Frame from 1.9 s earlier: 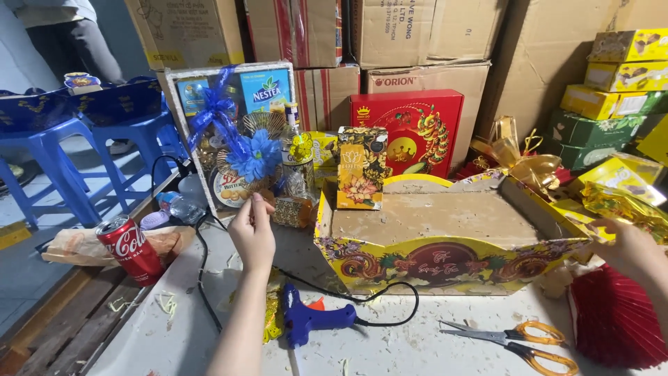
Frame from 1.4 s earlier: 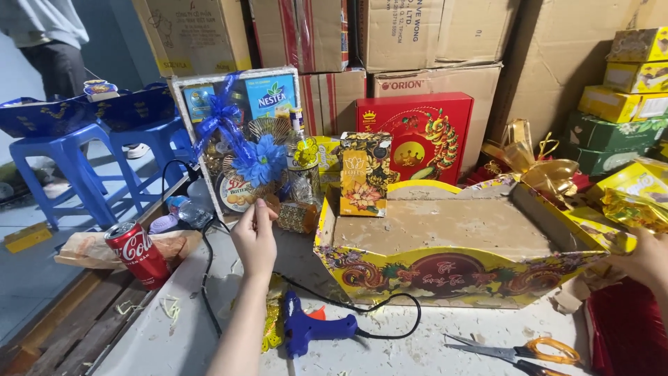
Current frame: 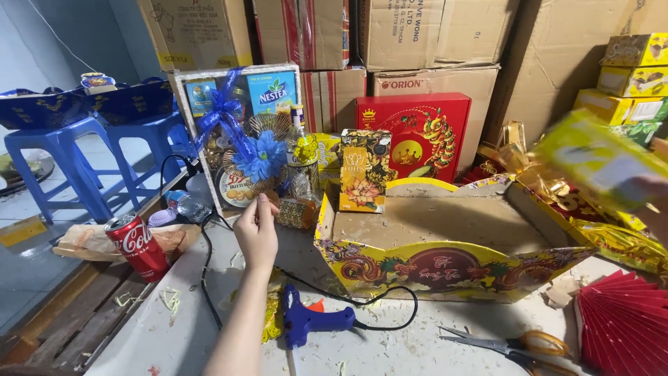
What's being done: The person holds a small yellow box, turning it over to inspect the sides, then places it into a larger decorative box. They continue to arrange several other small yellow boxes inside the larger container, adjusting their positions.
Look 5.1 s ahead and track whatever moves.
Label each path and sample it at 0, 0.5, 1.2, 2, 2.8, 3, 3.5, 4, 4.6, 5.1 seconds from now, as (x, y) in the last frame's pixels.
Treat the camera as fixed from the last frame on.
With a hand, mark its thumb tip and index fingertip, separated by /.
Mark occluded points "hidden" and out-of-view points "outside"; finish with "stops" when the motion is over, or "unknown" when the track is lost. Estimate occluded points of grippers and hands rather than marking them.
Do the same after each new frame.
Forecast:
small yellow Sapie box with sideways lettering: (597, 160) (467, 176) (426, 188) (421, 187) (426, 193) (435, 172) (416, 180) stops
left hand: (263, 198)/(277, 215) (262, 199)/(278, 214) (263, 199)/(279, 215) (263, 199)/(280, 217) (263, 199)/(280, 217) (264, 199)/(279, 217) (266, 199)/(281, 217) (279, 201)/(292, 218) (313, 216)/(321, 213) (315, 216)/(322, 215)
right hand: (606, 181)/(641, 133) (474, 194)/(478, 125) (468, 190)/(416, 143) (423, 188)/(434, 143) (442, 180)/(458, 144) (451, 170)/(470, 130) (433, 171)/(448, 133) (417, 182)/(442, 146) (417, 184)/(424, 174) (417, 192)/(422, 178)

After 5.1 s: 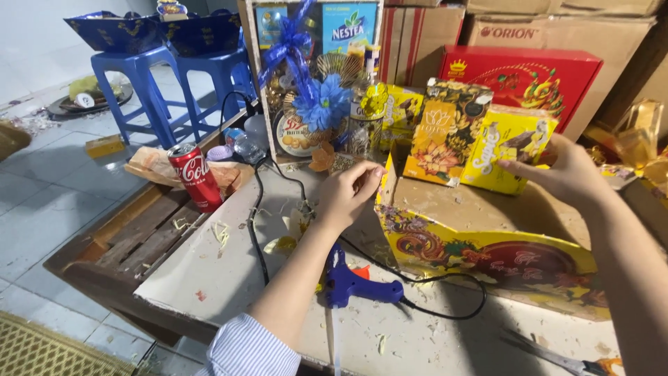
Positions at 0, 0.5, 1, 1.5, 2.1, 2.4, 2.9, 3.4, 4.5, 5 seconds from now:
right hand: (504, 165)/(513, 150) (507, 160)/(512, 146) (502, 164)/(511, 152) (503, 162)/(512, 153) (505, 160)/(507, 144) (504, 161)/(508, 145) (506, 159)/(510, 147) (503, 161)/(508, 150) (507, 149)/(506, 142) outside

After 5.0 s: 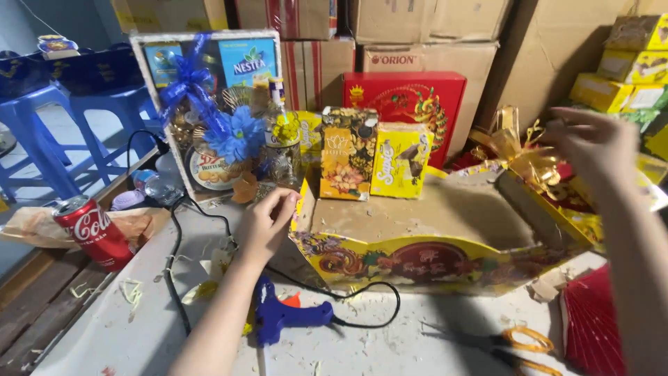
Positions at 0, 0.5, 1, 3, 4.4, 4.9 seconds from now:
small yellow Sapie box with upright lettering: hidden (621, 186) (621, 186) (623, 78) (472, 149) (464, 160)
left hand: (294, 197)/(299, 199) (285, 194)/(287, 210) (282, 196)/(286, 202) (282, 194)/(288, 197) (284, 198)/(291, 203) (283, 198)/(289, 204)
right hand: (551, 123)/(552, 114) (603, 244)/(623, 230) (609, 253)/(620, 250) (599, 138)/(581, 129) (450, 175)/(498, 145) (452, 161)/(475, 144)

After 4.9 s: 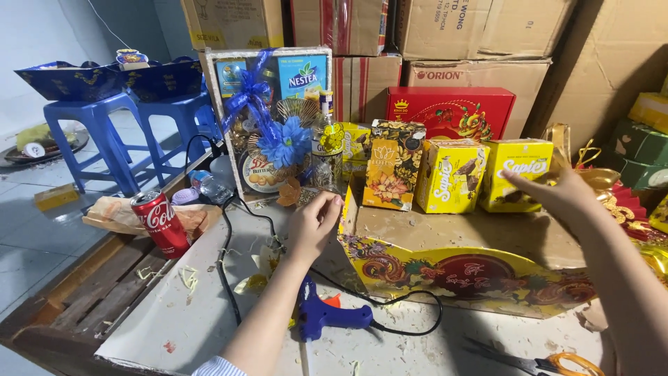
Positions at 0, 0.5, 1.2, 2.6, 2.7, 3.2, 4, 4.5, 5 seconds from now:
right hand: (506, 176)/(529, 162) (562, 162)/(564, 163) (553, 192)/(563, 180) (532, 201)/(551, 181) (531, 199)/(552, 179) (533, 201)/(556, 181) (534, 204)/(538, 176) (533, 200)/(537, 173) (535, 200)/(556, 179)

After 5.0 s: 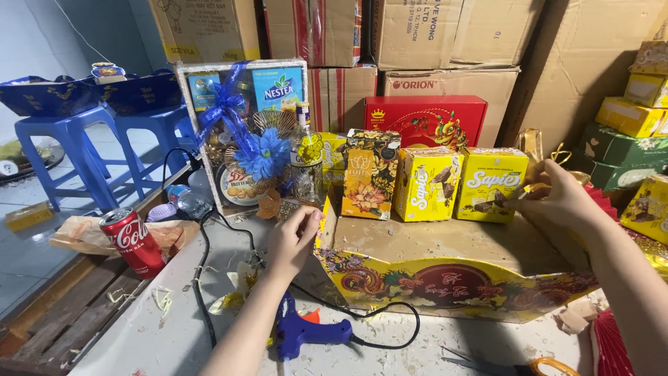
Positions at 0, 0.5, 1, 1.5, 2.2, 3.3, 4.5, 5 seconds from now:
right hand: (509, 206)/(527, 184) (509, 209)/(521, 185) (506, 212)/(522, 177) (499, 209)/(518, 191) (504, 202)/(529, 175) (503, 198)/(525, 175) (521, 190)/(536, 173) (520, 197)/(527, 178)

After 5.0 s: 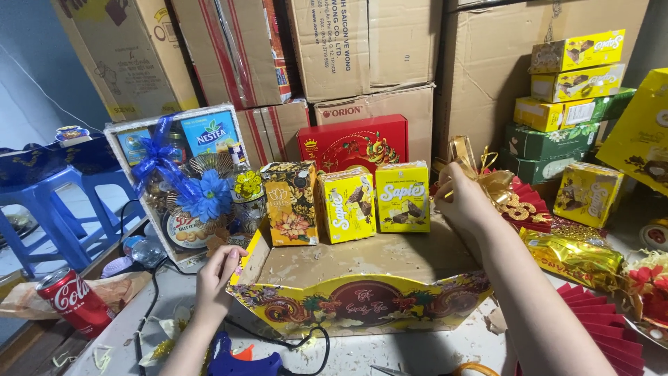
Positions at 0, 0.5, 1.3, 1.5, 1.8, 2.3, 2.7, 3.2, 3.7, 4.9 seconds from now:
right hand: (440, 204)/(441, 186) (434, 195)/(441, 180) (434, 195)/(433, 177) (434, 192)/(431, 175) (438, 191)/(434, 170) (439, 194)/(444, 175) (439, 198)/(441, 181) (435, 198)/(435, 177) (432, 195)/(432, 174) (434, 192)/(435, 170)

